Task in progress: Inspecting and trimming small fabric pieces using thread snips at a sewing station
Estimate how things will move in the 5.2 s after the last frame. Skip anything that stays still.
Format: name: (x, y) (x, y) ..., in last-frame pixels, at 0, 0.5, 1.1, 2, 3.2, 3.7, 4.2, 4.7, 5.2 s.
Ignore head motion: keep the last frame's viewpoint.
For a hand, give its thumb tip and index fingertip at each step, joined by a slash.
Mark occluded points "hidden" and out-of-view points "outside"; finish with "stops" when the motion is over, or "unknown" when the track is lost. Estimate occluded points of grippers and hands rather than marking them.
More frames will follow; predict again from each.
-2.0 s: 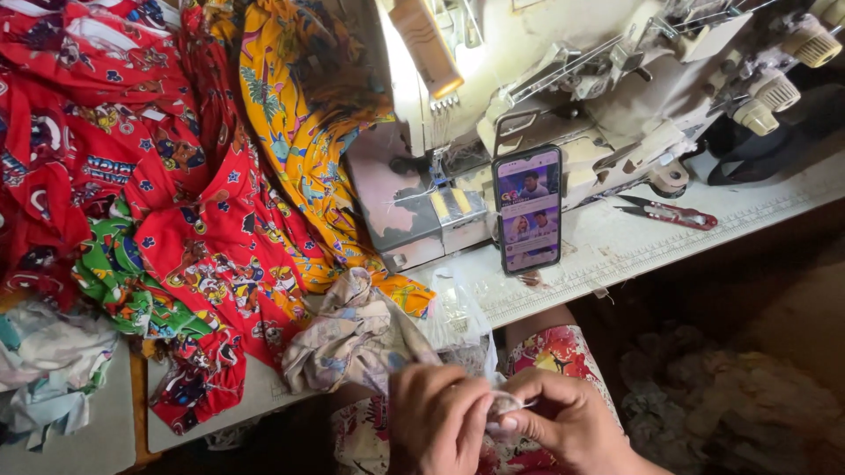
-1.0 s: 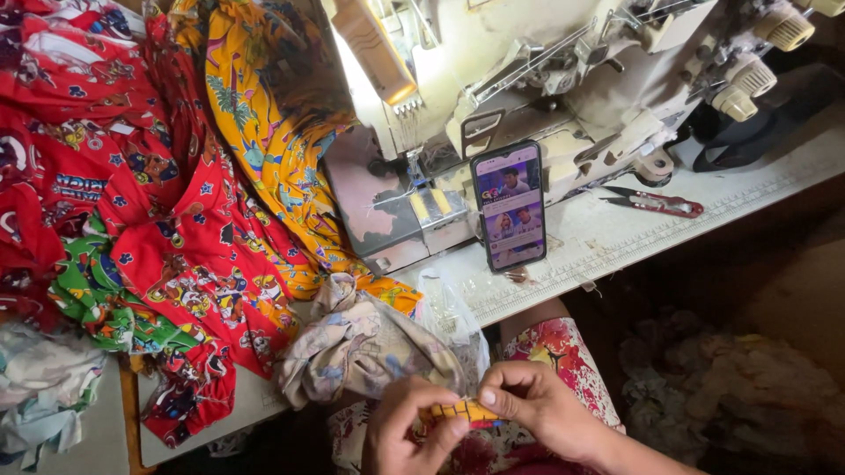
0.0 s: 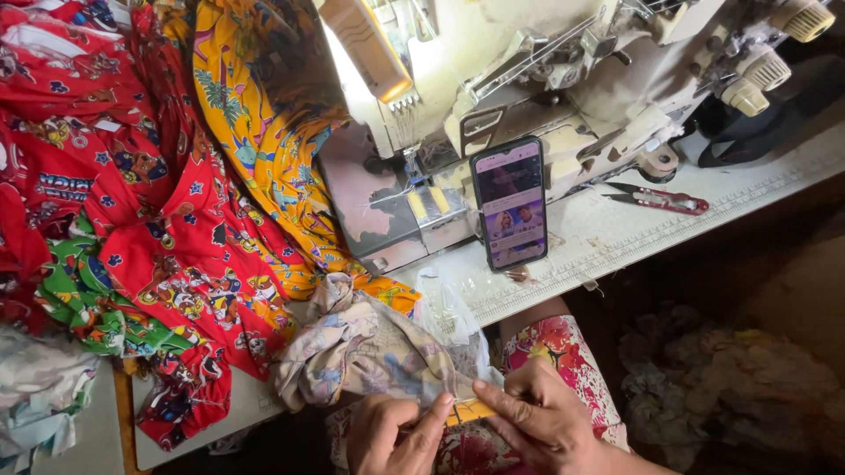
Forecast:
small inside-out yellow printed garment: (367, 352) (367, 352) (360, 357) (349, 370) (385, 244) (381, 231) (364, 228) (342, 266) (340, 256)
left hand: (444, 400)/(446, 393) (444, 412)/(460, 405) (449, 411)/(456, 396) (398, 449)/(401, 440) (389, 169)/(383, 141) (387, 151)/(378, 128) (381, 150)/(371, 131) (345, 189)/(321, 205) (334, 168)/(324, 169)
right hand: (481, 410)/(482, 381) (490, 430)/(472, 390) (471, 417)/(461, 387) (470, 428)/(456, 387) (444, 231)/(444, 271) (429, 233)/(428, 212) (441, 256)/(439, 219) (518, 299)/(509, 278) (618, 220)/(612, 205)

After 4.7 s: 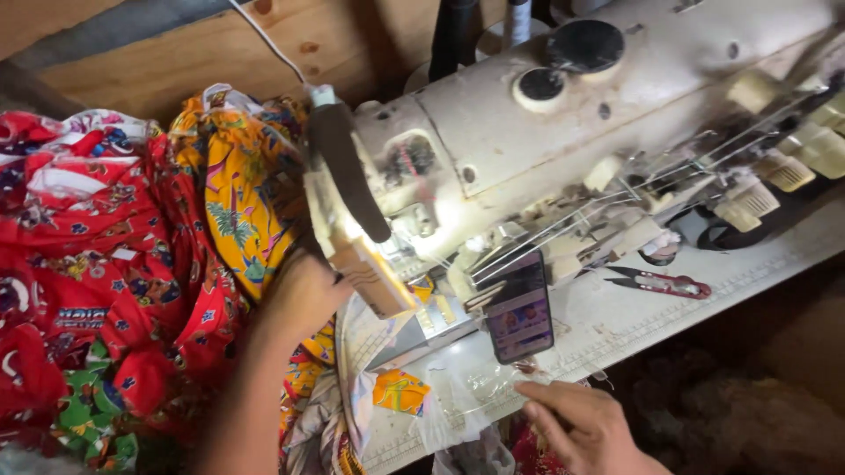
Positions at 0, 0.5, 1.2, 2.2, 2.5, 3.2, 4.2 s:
small inside-out yellow printed garment: (350, 363) (348, 371) (325, 459) (385, 381) (349, 403) (400, 316) (405, 314)
left hand: (350, 284)/(327, 301) (340, 283)/(330, 283) (389, 327)/(376, 331) (425, 337)/(427, 336) (416, 337)/(403, 323) (423, 359)/(413, 371) (429, 371)/(429, 383)
right hand: (526, 407)/(516, 382) (621, 329)/(614, 313) (399, 337)/(400, 330) (448, 378)/(454, 383) (448, 375)/(444, 377) (439, 385)/(435, 370) (451, 359)/(435, 343)

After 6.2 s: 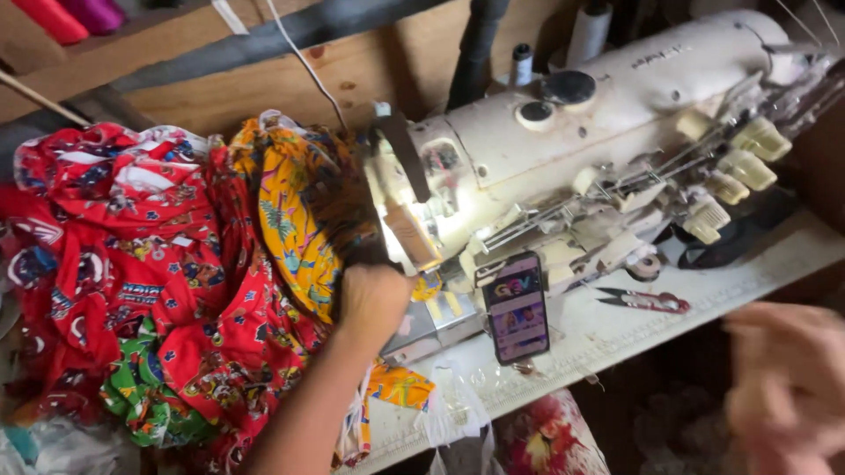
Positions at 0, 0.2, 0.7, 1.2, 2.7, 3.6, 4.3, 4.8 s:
small inside-out yellow printed garment: (367, 383) (332, 383) (374, 396) (325, 379) (363, 383) (342, 407) (352, 420) (354, 413)
red-handled thread snips: (646, 301) (646, 301) (622, 317) (404, 355) (539, 357) (492, 404) (494, 455) (510, 445)
left hand: (397, 293)/(390, 299) (337, 252)/(315, 234) (377, 356)/(370, 358) (373, 393)/(369, 408) (448, 393)/(449, 392) (428, 423)/(430, 418) (448, 465)/(454, 460) (459, 439)/(462, 436)
right hand: (711, 319)/(702, 319) (622, 326)/(616, 308) (631, 323)/(624, 309) (400, 361)/(403, 338) (509, 375)/(518, 332) (474, 414)/(469, 422) (478, 466)/outside (487, 447)/(485, 460)

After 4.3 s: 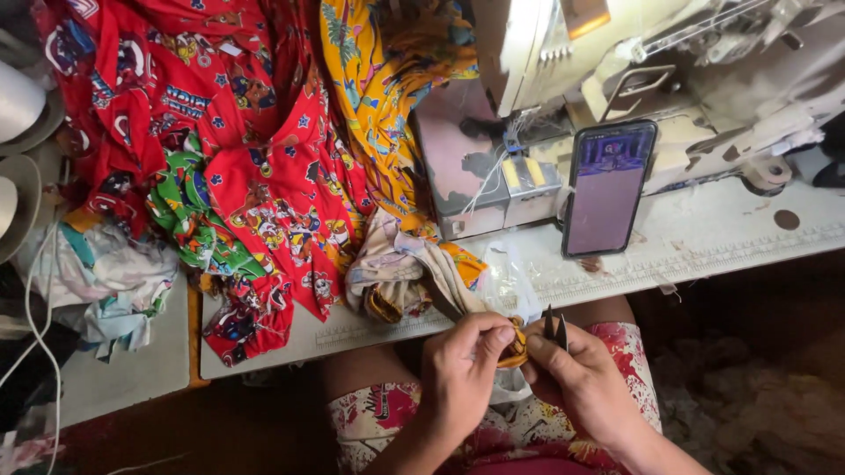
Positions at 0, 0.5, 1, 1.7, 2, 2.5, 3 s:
red-handled thread snips: (554, 332) (571, 330) (586, 328) (589, 328) (584, 327) (561, 323) (588, 313)
left hand: (506, 330)/(509, 330) (526, 305)/(525, 305) (516, 304)/(521, 302) (533, 312)/(531, 317) (522, 308)/(522, 311) stops
right hand: (530, 342)/(529, 363) (544, 326)/(538, 340) (560, 323)/(551, 335) (561, 329)/(556, 343) (555, 325)/(569, 298) (549, 325)/(568, 304) (584, 313)/(603, 293)

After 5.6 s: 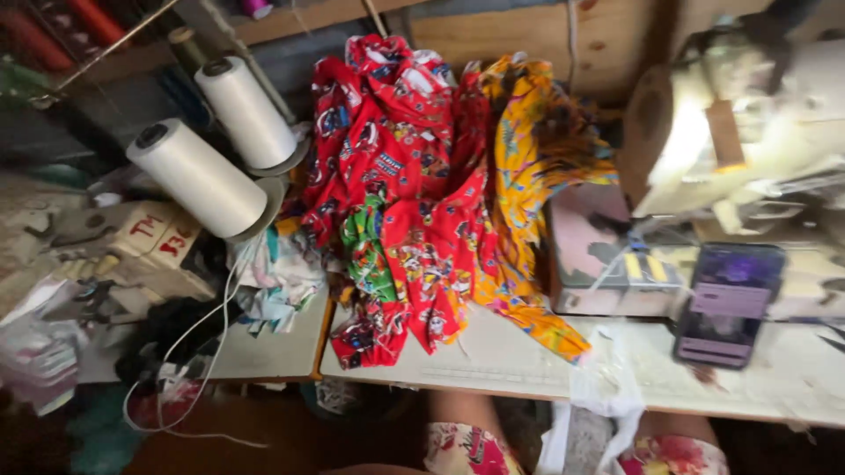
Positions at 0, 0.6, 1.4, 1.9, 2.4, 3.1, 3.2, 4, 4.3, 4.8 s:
yellow dinosaur-print garment: (524, 139) (525, 134) (439, 346) outside outside outside (644, 469) (585, 418) (575, 301) (583, 316)

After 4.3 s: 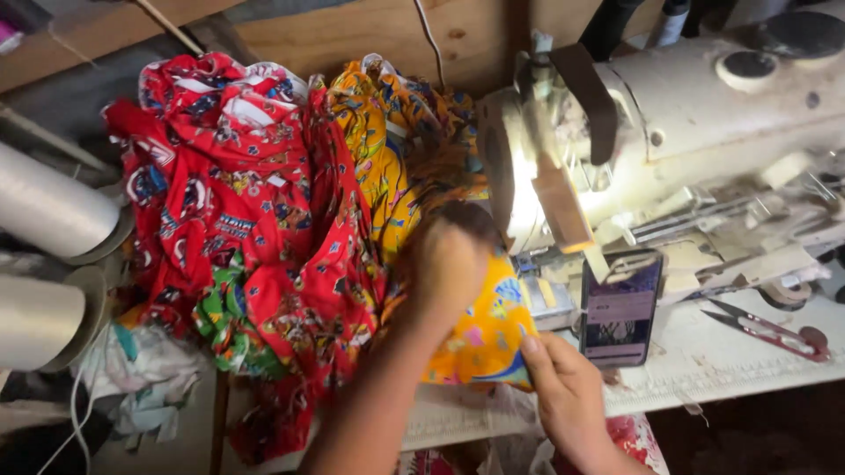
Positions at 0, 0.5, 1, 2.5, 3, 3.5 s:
yellow dinosaur-print garment: (486, 332) (498, 339) (501, 336) (471, 357) (458, 367) (446, 353)
left hand: (478, 241)/(469, 257) (511, 245)/(489, 251) (506, 242)/(487, 207) unknown
right hand: (527, 346)/(513, 358) (563, 371)/(551, 375) (557, 379)/(544, 391) (564, 391)/(557, 374) (559, 381)/(549, 367) (555, 363)/(546, 351)

